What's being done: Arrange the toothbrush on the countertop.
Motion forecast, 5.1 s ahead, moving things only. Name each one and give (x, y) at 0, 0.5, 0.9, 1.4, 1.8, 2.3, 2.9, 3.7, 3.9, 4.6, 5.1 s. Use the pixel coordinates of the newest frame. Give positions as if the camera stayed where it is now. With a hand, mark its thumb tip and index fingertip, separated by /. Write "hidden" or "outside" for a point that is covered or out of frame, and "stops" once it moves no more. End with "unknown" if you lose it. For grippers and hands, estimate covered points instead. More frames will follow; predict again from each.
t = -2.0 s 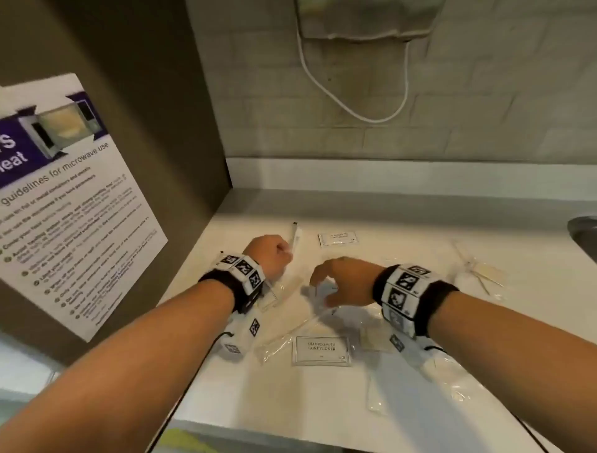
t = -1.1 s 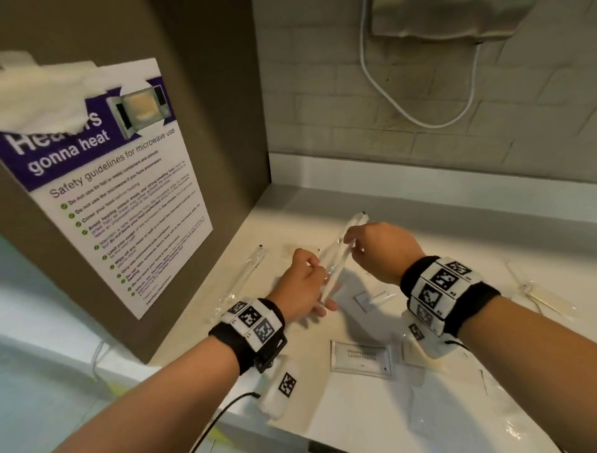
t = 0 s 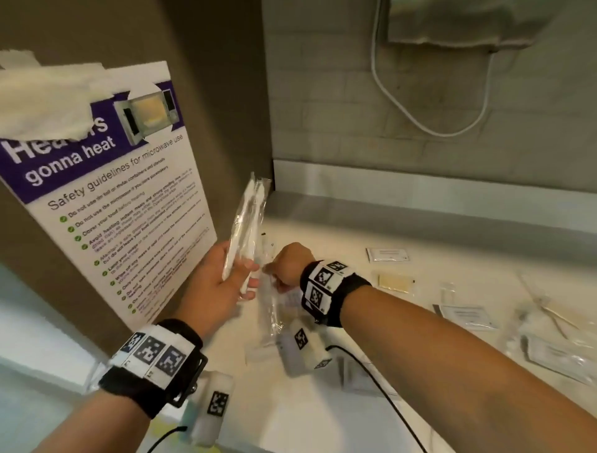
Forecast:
wrapped white toothbrush: (240, 229) (419, 243) (496, 265) (497, 289) (512, 304) (518, 310) (525, 269) (287, 215) (255, 211) (281, 229) (289, 219)
wrapped white toothbrush: (252, 229) (432, 247) (508, 273) (506, 297) (519, 312) (526, 318) (535, 274) (295, 219) (264, 213) (290, 232) (297, 224)
wrapped white toothbrush: (271, 290) (443, 269) (522, 288) (524, 314) (536, 329) (539, 335) (554, 293) (309, 228) (274, 225) (296, 242) (304, 234)
wrapped white toothbrush: hidden hidden (532, 354) (537, 350) outside (585, 345) outside (331, 227) (287, 221) (301, 239) (308, 228)
wrapped white toothbrush: hidden hidden hidden hidden (580, 452) outside (596, 279) (327, 222) (292, 218) (314, 238) (318, 233)
white conditioner packet: (378, 379) (378, 379) (378, 379) (378, 379) (378, 379) (378, 379) (378, 379) (378, 379) (378, 379) (387, 406) hidden
left hand: (249, 257)/(253, 248) (429, 270)/(431, 261) (519, 299)/(503, 276) (525, 330)/(498, 301) (537, 349)/(509, 315) (540, 355)/(515, 324) (536, 307)/(540, 290) (320, 253)/(304, 230) (286, 243)/(271, 222) (303, 262)/(293, 244) (314, 240)/(305, 233)
right hand: (263, 268)/(271, 275) (431, 259)/(449, 253) (540, 277)/(552, 310) (515, 321)/(537, 332) outside (592, 408)/outside (560, 293)/(556, 271) (338, 255)/(335, 237) (276, 287)/(283, 261) (362, 354)/(340, 318) (309, 229)/(317, 233)

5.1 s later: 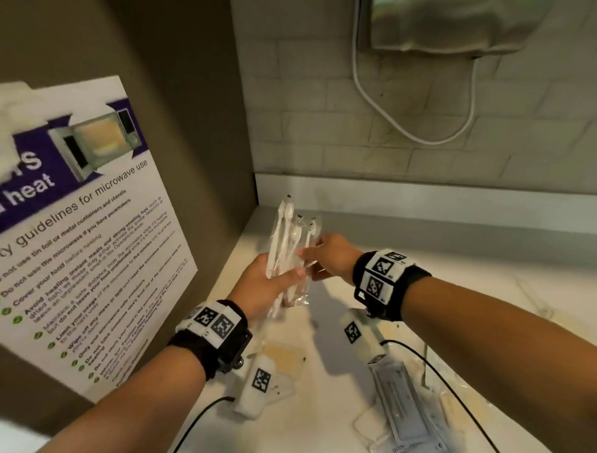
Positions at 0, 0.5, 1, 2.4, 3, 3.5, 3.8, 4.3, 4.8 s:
wrapped white toothbrush: (276, 245) (291, 266) (271, 259) (244, 270) (249, 259) stops
wrapped white toothbrush: (285, 248) (298, 272) (282, 280) (270, 275) (267, 273) (259, 285) (273, 266) (263, 272) (263, 270)
wrapped white toothbrush: (294, 260) (305, 280) (297, 288) hidden hidden hidden hidden (308, 286) (304, 279)
wrapped white toothbrush: (300, 262) (307, 278) (294, 285) (294, 285) (294, 285) (294, 285) (294, 285) (313, 288) (311, 284)
wrapped white toothbrush: (309, 257) (316, 275) (325, 283) hidden hidden hidden hidden hidden hidden
left hand: (306, 267)/(295, 257) (303, 278)/(291, 282) (269, 271)/(267, 287) (240, 288)/(233, 271) (252, 287)/(247, 275) (255, 276)/(253, 272) (268, 295)/(262, 285) (247, 290)/(257, 288) (265, 292)/(255, 280)
right hand: (298, 252)/(307, 255) (313, 284)/(316, 287) (318, 279)/(334, 283) (258, 298)/(274, 292) (278, 290)/(264, 283) (265, 281)/(260, 286) (287, 283)/(290, 269) (315, 295)/(309, 276) (299, 302)/(307, 284)

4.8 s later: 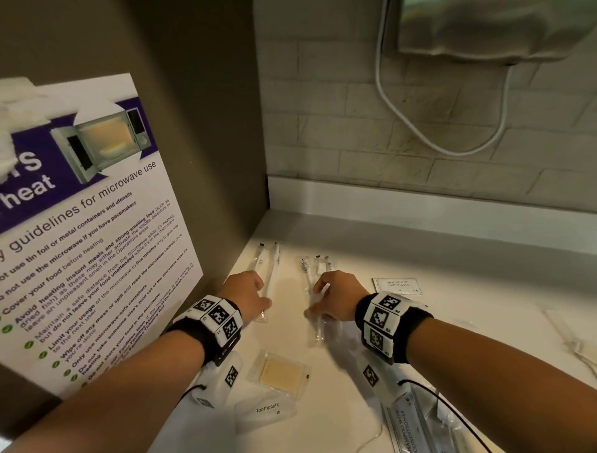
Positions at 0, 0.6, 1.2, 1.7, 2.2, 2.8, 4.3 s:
wrapped white toothbrush: (270, 278) (273, 264) stops
wrapped white toothbrush: (312, 290) (312, 292) (291, 285) (292, 277) (296, 267) stops
wrapped white toothbrush: (319, 297) (326, 302) (319, 296) (315, 300) (315, 294) (316, 297) (318, 283)
wrapped white toothbrush: hidden (334, 274) (330, 292) (328, 288) (349, 298) (338, 305) (341, 280)
left hand: (271, 300)/(261, 287) (319, 282)/(304, 267) (287, 287)/(280, 294) (292, 283)/(282, 285) (323, 314)/(323, 289) (318, 318)/(318, 294) (248, 291)/(245, 281)
right hand: (305, 314)/(315, 295) (334, 290)/(334, 271) (319, 305)/(327, 275) (325, 282)/(331, 280) (345, 304)/(351, 290) (356, 303)/(355, 279) (261, 308)/(257, 295)

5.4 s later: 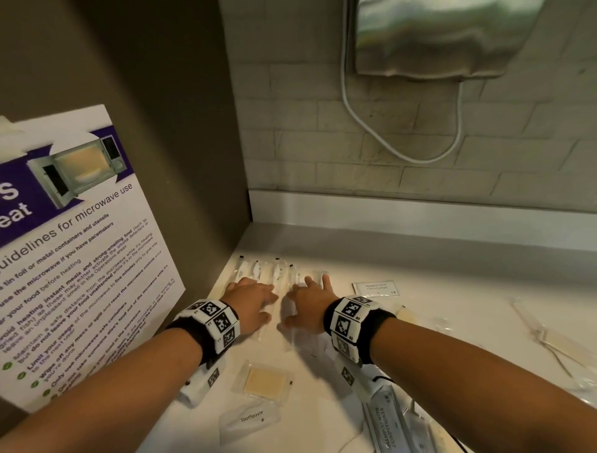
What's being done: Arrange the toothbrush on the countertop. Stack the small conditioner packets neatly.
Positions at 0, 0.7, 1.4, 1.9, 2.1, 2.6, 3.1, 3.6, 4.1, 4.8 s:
wrapped white toothbrush: (323, 285) (317, 303) (314, 304) (321, 305) stops
white conditioner packet: (376, 290) (376, 290) (376, 290) (376, 290) (376, 290) (377, 292) (420, 292) (449, 326) (495, 345) (431, 341)
white conditioner packet: (388, 420) (388, 420) (388, 420) (388, 420) (388, 420) (410, 381) (450, 316) (490, 313) (494, 321) hidden
left hand: (271, 311)/(281, 291) (296, 326)/(299, 297) (297, 325)/(299, 297) (329, 300)/(329, 282) (365, 291)/(364, 272) (373, 307)/(365, 295) (414, 298)/(423, 297) (442, 339)/(455, 312) (489, 325)/(502, 319) (413, 343)/(421, 315)
right hand: (278, 321)/(290, 300) (308, 342)/(311, 296) (304, 338)/(311, 290) (351, 342)/(358, 315) (370, 415)/(390, 382) (413, 377)/(412, 366) (467, 297)/(460, 307) (523, 319)/(520, 313) (517, 337)/(511, 323) (479, 366)/(464, 346)

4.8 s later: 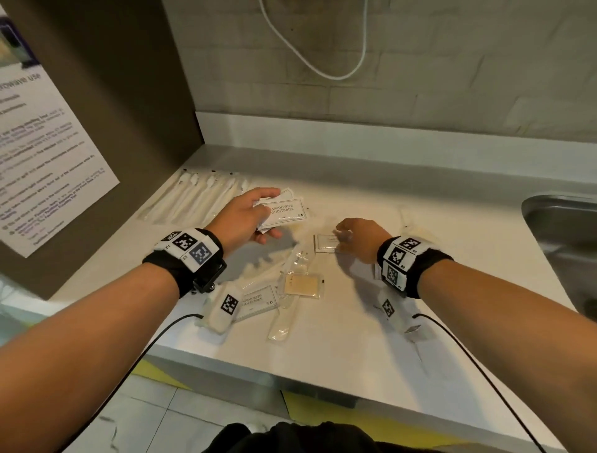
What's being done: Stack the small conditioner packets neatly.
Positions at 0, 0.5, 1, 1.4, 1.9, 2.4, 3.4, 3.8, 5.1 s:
white conditioner packet: (281, 210) (234, 212) (188, 216) (181, 212) (221, 217) (298, 206) (337, 212) (328, 212) (279, 185)
white conditioner packet: (256, 302) (256, 302) (242, 288) (207, 207) (231, 219) hidden hidden hidden hidden
white conditioner packet: (331, 243) (278, 254) (242, 285) (207, 202) (232, 216) hidden hidden hidden hidden
white conditioner packet: (387, 268) (387, 268) (387, 268) (387, 268) (387, 268) (387, 268) (377, 248) (331, 214) hidden
left hand: (266, 210)/(280, 193) (220, 214)/(236, 196) (173, 219)/(186, 195) (174, 201)/(191, 188) (219, 188)/(231, 190) (291, 191)/(296, 193) (327, 197)/(332, 197) (310, 198)/(323, 191) (276, 187)/(281, 178)
right hand: (339, 243)/(339, 233) (284, 269)/(283, 252) (253, 293)/(245, 279) (205, 218)/(208, 197) (222, 226)/(229, 183) (346, 230)/(348, 207) (372, 256)/(375, 245) (327, 221)/(331, 183) (292, 195)/(291, 183)

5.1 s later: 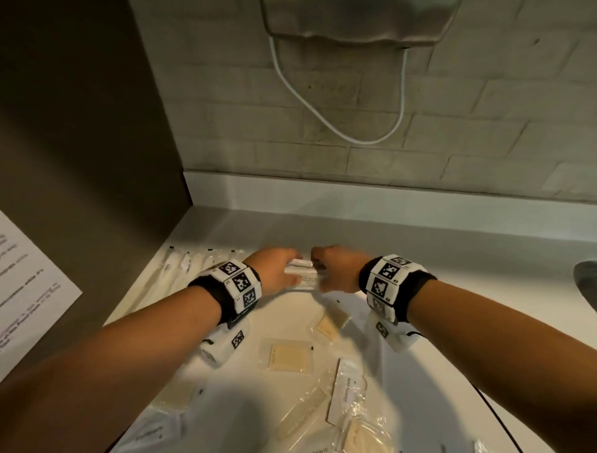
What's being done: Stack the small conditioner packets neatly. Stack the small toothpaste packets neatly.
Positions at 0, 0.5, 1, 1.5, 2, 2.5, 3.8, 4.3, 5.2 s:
small white toothpaste packet: (347, 392) (347, 392) (347, 392) (347, 392) (347, 392) (347, 392) (347, 392) (344, 396) (342, 404)
left hand: (300, 278)/(302, 262) (304, 282)/(301, 272) (295, 265)/(289, 254) (292, 259)/(279, 256) (302, 274)/(290, 241) (289, 283)/(293, 265) (284, 281)/(295, 242) outside/(312, 431) (303, 402)/(296, 388)
right hand: (321, 288)/(317, 271) (318, 286)/(317, 279) (322, 271)/(322, 262) (314, 265)/(324, 266) (311, 277)/(318, 244) (311, 284)/(313, 264) (317, 284)/(312, 246) (348, 388)/(326, 363) (375, 396)/(363, 392)

